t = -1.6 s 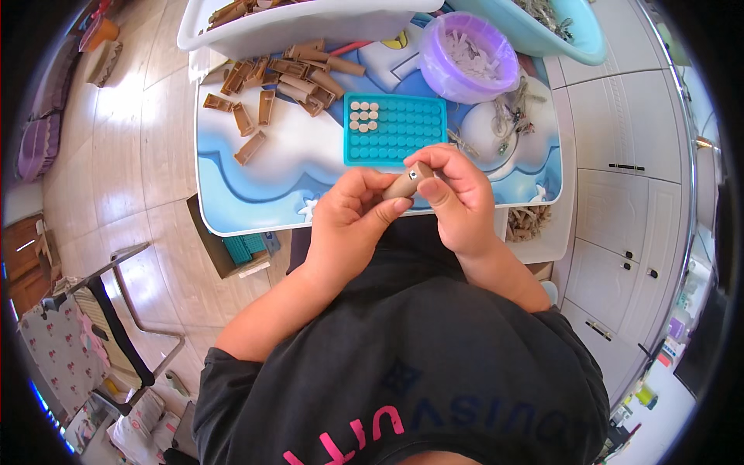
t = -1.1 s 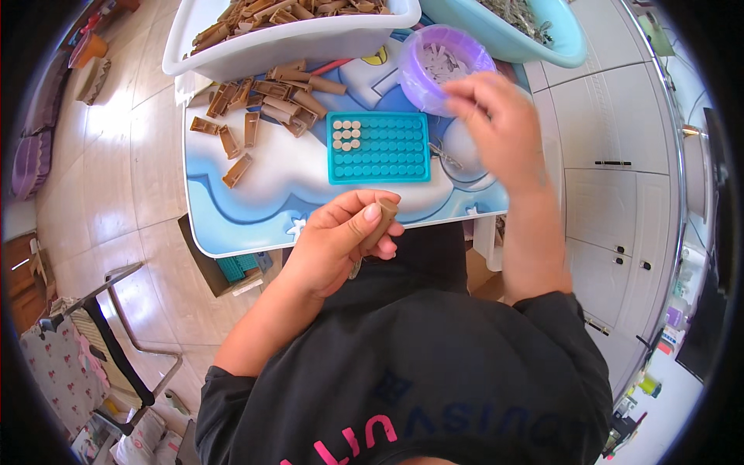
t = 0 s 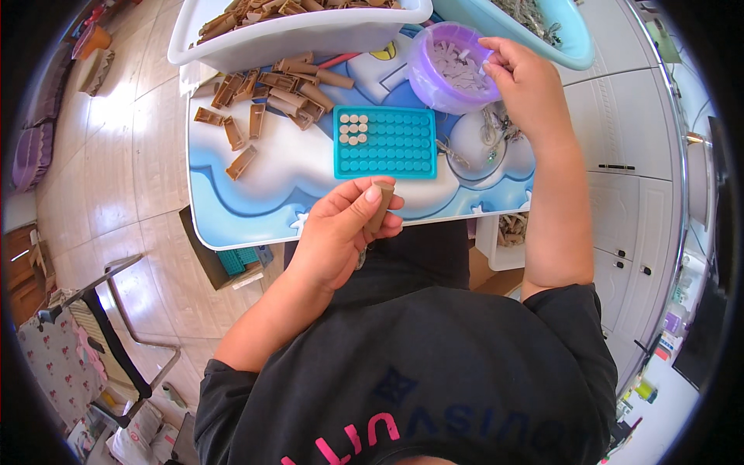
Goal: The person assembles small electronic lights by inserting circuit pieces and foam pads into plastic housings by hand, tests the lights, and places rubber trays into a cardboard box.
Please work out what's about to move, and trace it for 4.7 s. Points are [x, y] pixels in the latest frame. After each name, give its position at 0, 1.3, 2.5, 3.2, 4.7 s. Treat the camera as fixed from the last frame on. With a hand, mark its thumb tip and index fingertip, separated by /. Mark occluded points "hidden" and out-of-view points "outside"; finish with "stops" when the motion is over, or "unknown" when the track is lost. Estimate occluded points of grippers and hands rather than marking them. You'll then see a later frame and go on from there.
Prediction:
assembled brown plastic light housing: [379, 206] [386, 210] [581, 202] hidden hidden
small circuit piece with LED wire: [452, 156] [452, 156] [452, 156] [452, 156] [412, 224]
small white plastic tab: [485, 63] [398, 200] hidden hidden hidden
left hand: [369, 187]/[387, 181] [370, 187]/[398, 185] [210, 115]/[201, 118] [196, 115]/[192, 111] [392, 194]/[400, 192]
right hand: [489, 64]/[484, 53] [406, 197]/[411, 195] [599, 200]/[585, 188] [503, 178]/[508, 167] [414, 216]/[417, 198]

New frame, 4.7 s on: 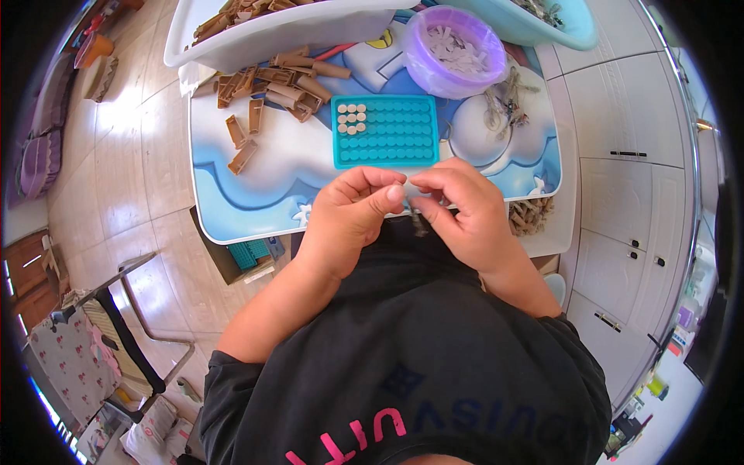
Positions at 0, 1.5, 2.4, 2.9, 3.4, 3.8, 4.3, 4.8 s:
brown plastic housing half: hidden [384, 205] [365, 188] [356, 179] [350, 177] stops
small circuit piece with LED wire: [415, 213] [381, 194] [365, 173] [352, 163] [342, 160] [341, 159] [344, 162] [348, 163]
left hand: [392, 182]/[401, 180] [342, 158]/[390, 160] [360, 169]/[366, 144] [342, 164]/[342, 142] unknown
right hand: [416, 205]/[418, 185] [390, 188]/[390, 179] [385, 193]/[404, 158] [357, 214]/[376, 156] [370, 212]/[375, 180] [361, 212]/[373, 188] [368, 207]/[364, 194] [370, 209]/[363, 198]

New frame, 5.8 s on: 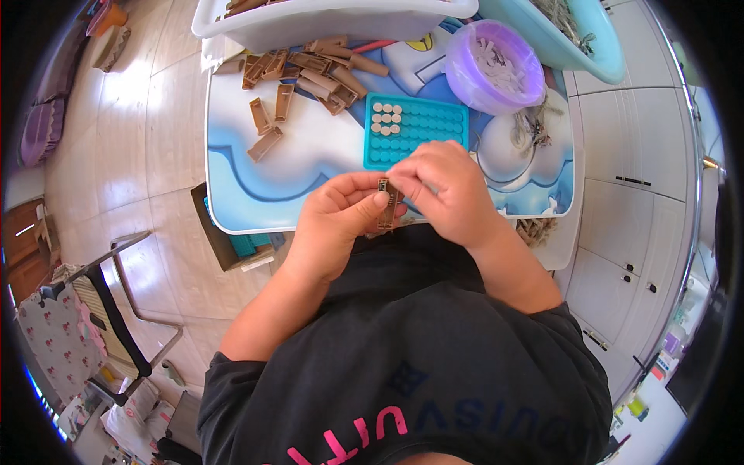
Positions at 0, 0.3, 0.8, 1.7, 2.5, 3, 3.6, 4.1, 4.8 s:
brown plastic housing half: [387, 203] [374, 182] [373, 171] [372, 170] [373, 167] [374, 169] [366, 175] [352, 186] [334, 183]
small circuit piece with LED wire: [384, 186] [371, 168] [369, 156] [367, 155] [368, 153] [368, 154] [360, 158] [346, 170] [329, 171]
small round button cell: [395, 129] [387, 130] [375, 160] [371, 155] [372, 159] [373, 160] hidden hidden hidden
small round button cell: [396, 119] [396, 119] [396, 119] [396, 119] [397, 122] [375, 150] hidden hidden hidden
left hand: [380, 192]/[387, 180] [364, 171]/[370, 161] [362, 160]/[370, 147] [364, 160]/[369, 146] [364, 159]/[369, 146] [362, 160]/[371, 146] [358, 157]/[367, 149] [343, 165]/[355, 162] [318, 165]/[330, 162]
right hand: [402, 177]/[403, 171] [404, 133]/[402, 125] [385, 165]/[394, 156] [387, 157]/[391, 147] [405, 130]/[404, 120] [386, 155]/[390, 146] [377, 163]/[375, 154] [313, 116]/[309, 111] [295, 117]/[291, 100]

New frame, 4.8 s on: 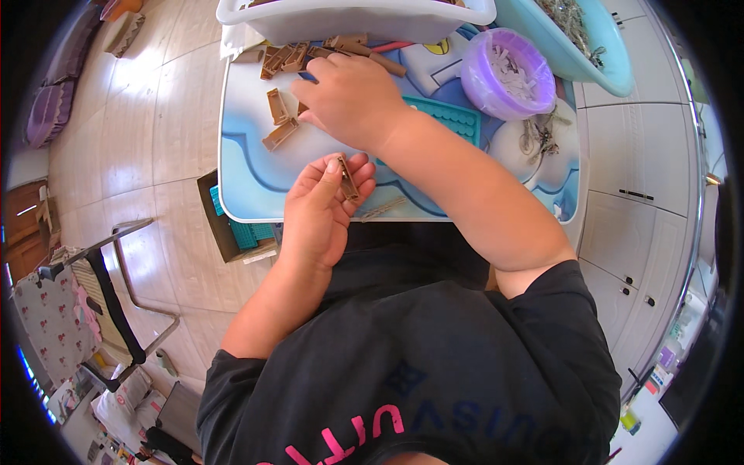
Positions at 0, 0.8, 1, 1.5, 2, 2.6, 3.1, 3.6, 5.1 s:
brown plastic housing half: [346, 178] [389, 182] [396, 192] [389, 186] [395, 188] [430, 195] [435, 187] [434, 178] [452, 176]
brown plastic housing cover half: [302, 108] [403, 176] [415, 186] [402, 186] [399, 187] [431, 193] [436, 185] [435, 177] [454, 176]
small circuit piece with LED wire: [342, 165] [389, 169] [389, 185] [389, 223] hidden hidden hidden [421, 233] [414, 254]
left hand: [331, 159]/[343, 156] [377, 158]/[390, 158] [392, 167]/[398, 163] [368, 153]/[403, 151] [372, 154]/[405, 151] [428, 213]/[418, 161] [425, 193]/[422, 185] [415, 168]/[420, 175] [424, 217]/[424, 170]
right hand: [311, 110]/[309, 93] [409, 200]/[410, 154] [421, 205]/[422, 152] [401, 215]/[422, 149] [399, 219]/[419, 151] [449, 200]/[439, 171] [464, 185]/[446, 169] [453, 167]/[437, 159] [472, 169]/[465, 150]

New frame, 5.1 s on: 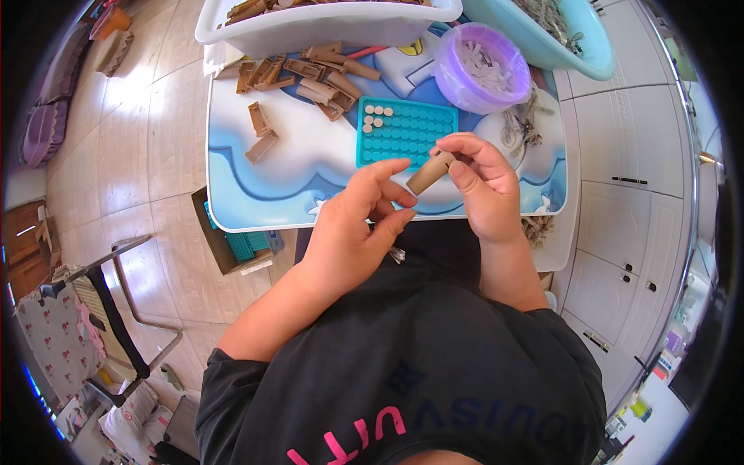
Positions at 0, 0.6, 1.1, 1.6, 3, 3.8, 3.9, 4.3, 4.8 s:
brown plastic housing half: [430, 173] [402, 197] [404, 192] [404, 189] [395, 199] [408, 201] stops
brown plastic housing cover half: [430, 173] [402, 197] [404, 192] [404, 189] [395, 199] [408, 201] stops
small circuit piece with LED wire: [396, 253] [392, 238] hidden hidden [393, 231] [410, 235] stops
small white plastic tab: hidden hidden hidden [487, 52] [420, 175] [419, 190] [417, 190] [419, 191] [422, 194]
left hand: [405, 217]/[401, 170] [398, 185]/[411, 182] [400, 189]/[407, 172] [399, 187]/[405, 172] [387, 177]/[406, 167] [391, 181]/[419, 166] [391, 179]/[419, 166] [393, 180]/[422, 168] [401, 182]/[425, 174]
right hand: [450, 165]/[441, 147] [474, 123]/[472, 109] [475, 66]/[475, 60] [495, 54]/[493, 52] [437, 184]/[440, 175] [421, 194]/[425, 188] [419, 192]/[424, 184] [427, 190]/[434, 188] [426, 192]/[433, 188]

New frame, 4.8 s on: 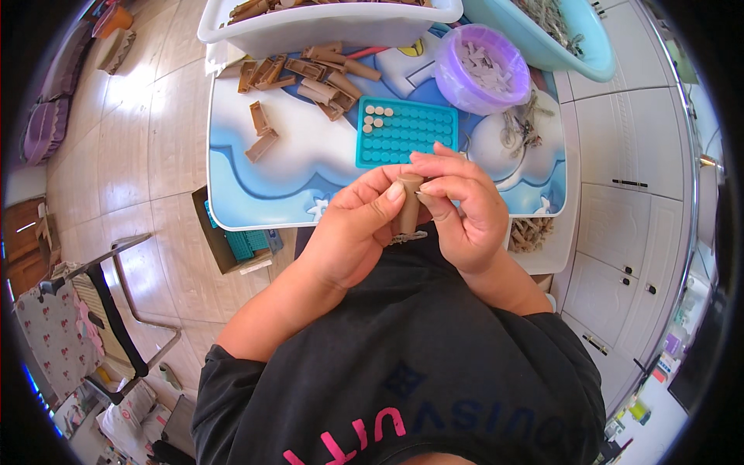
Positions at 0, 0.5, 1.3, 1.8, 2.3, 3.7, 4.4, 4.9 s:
brown plastic housing half: [408, 203] [404, 192] [490, 183] [581, 226] hidden hidden hidden hidden
brown plastic housing cover half: [408, 203] [404, 192] [490, 183] [581, 226] hidden hidden hidden hidden
brown plastic housing half: [262, 145] [262, 145] [262, 145] [259, 140] hidden hidden hidden [394, 225]
small circuit piece with LED wire: [408, 237] [410, 212] [412, 180] hidden hidden hidden hidden hidden
small circuit piece with LED wire: hidden hidden hidden hidden hidden [458, 218] [451, 223] [421, 226]
small circuit piece with LED wire: hidden hidden hidden hidden hidden [501, 187] [483, 202] [457, 205]
left hand: [399, 181]/[423, 173] [396, 180]/[411, 162] [361, 172]/[355, 141] [254, 158]/[247, 154] [386, 297]/[386, 285] [457, 193]/[452, 197] [445, 193]/[441, 202] [427, 236]/[420, 222]
right hand: [424, 191]/[431, 187] [422, 198]/[430, 185] [521, 183]/[503, 169] [592, 224]/[588, 225] [520, 131]/[531, 119] [496, 188]/[503, 176] [467, 210]/[472, 184] [446, 213]/[447, 192]

